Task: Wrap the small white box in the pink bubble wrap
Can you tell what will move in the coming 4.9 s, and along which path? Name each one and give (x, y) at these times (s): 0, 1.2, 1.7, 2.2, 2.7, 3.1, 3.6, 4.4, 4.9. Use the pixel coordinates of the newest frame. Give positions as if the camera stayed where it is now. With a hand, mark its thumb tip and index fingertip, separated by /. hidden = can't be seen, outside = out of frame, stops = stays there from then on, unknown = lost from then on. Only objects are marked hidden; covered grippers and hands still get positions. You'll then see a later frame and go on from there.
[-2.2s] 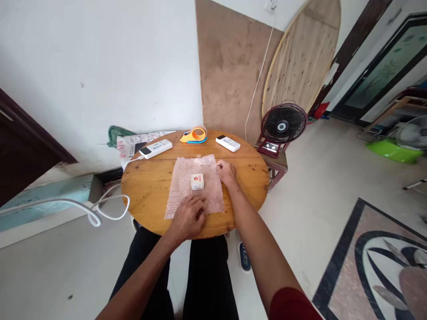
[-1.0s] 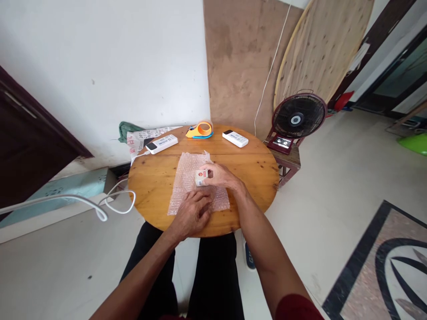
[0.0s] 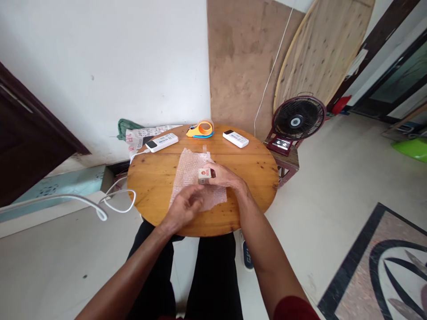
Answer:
left hand: (202, 198)/(204, 188) (191, 163)/(198, 160) (189, 162)/(198, 161) (192, 164)/(202, 164) (201, 183)/(204, 169) (200, 188)/(206, 170) (200, 188)/(207, 172) (190, 190)/(194, 172) (200, 184)/(206, 174)

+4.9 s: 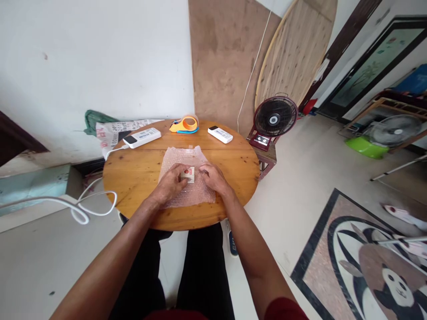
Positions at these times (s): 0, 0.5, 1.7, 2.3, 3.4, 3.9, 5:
pink bubble wrap sheet: (187, 179) (186, 178) (187, 166) (187, 166) (184, 164) stops
left hand: (186, 179)/(192, 169) (177, 206)/(183, 192) (186, 173)/(182, 173) (192, 171)/(186, 170) (188, 170)/(183, 172) (184, 172)/(180, 171) (174, 173)/(168, 179)
right hand: (205, 174)/(199, 174) (205, 172)/(198, 169) (196, 172)/(194, 172) (196, 170)/(201, 175) (195, 171)/(194, 170) (187, 176)/(187, 174) (190, 177)/(181, 172)

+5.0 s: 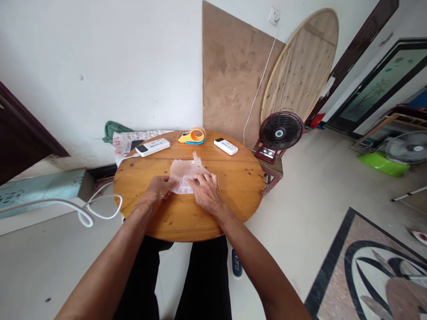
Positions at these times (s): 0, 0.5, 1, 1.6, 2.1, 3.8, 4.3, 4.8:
pink bubble wrap sheet: (187, 175) (195, 175) (194, 173) (198, 177) (198, 176) (196, 173) (192, 172) (190, 171)
left hand: (179, 182)/(173, 187) (190, 178)/(188, 180) (194, 181)/(194, 184) (196, 182)/(194, 186) (196, 183)/(196, 184) (196, 182)/(196, 182) (190, 185)/(197, 182) (188, 183)/(191, 182)
right hand: (194, 187)/(186, 181) (193, 187)/(189, 183) (200, 185)/(194, 179) (209, 176)/(213, 172) (210, 182)/(207, 178) (198, 174)/(202, 166) (200, 176)/(198, 169) (194, 183)/(192, 165)

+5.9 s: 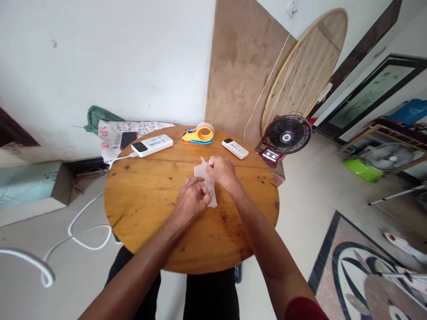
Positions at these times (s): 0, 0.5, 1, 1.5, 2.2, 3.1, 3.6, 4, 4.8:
pink bubble wrap sheet: (206, 182) (206, 181) (206, 181) (206, 180) (206, 179) (206, 194) (206, 199) (206, 201) (206, 202)
left hand: (205, 193)/(204, 196) (205, 192)/(205, 196) (206, 193)/(206, 196) (206, 192)/(205, 197) (204, 190)/(203, 195) (203, 192)/(201, 189) (198, 204)/(204, 190) (196, 203)/(203, 190) unknown
right hand: (210, 167)/(210, 168) (208, 164)/(208, 166) (201, 169)/(204, 171) (205, 167)/(209, 169) (206, 168)/(208, 167) (211, 195)/(210, 193) (211, 199)/(210, 199) (213, 204)/(209, 204) (215, 202)/(210, 203)

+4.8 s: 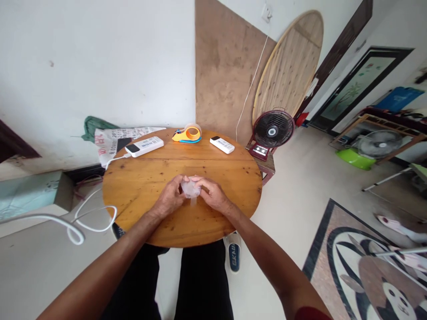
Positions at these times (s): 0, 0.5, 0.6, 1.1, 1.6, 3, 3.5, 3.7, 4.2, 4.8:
right hand: (199, 188)/(195, 189) (192, 189)/(192, 179) (192, 190)/(192, 180) (193, 189)/(193, 182) (193, 187)/(193, 184) (196, 187)/(188, 184) (197, 188)/(190, 186) (198, 191)/(190, 188) (201, 193)/(191, 187) (194, 192)/(194, 177)

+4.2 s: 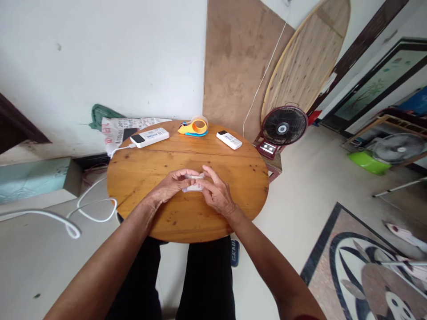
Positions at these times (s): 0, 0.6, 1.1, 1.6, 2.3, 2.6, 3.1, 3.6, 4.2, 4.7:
left hand: (197, 181)/(199, 176) (197, 182)/(197, 166) (195, 176)/(195, 167) (198, 176)/(198, 176) (197, 181)/(200, 174) (194, 179)/(198, 172) (176, 167)/(177, 165) stops
right hand: (206, 189)/(195, 182) (198, 188)/(199, 172) (199, 186)/(201, 168) (199, 185)/(201, 168) (200, 185)/(201, 168) (199, 186)/(202, 167) (216, 170)/(214, 167) stops

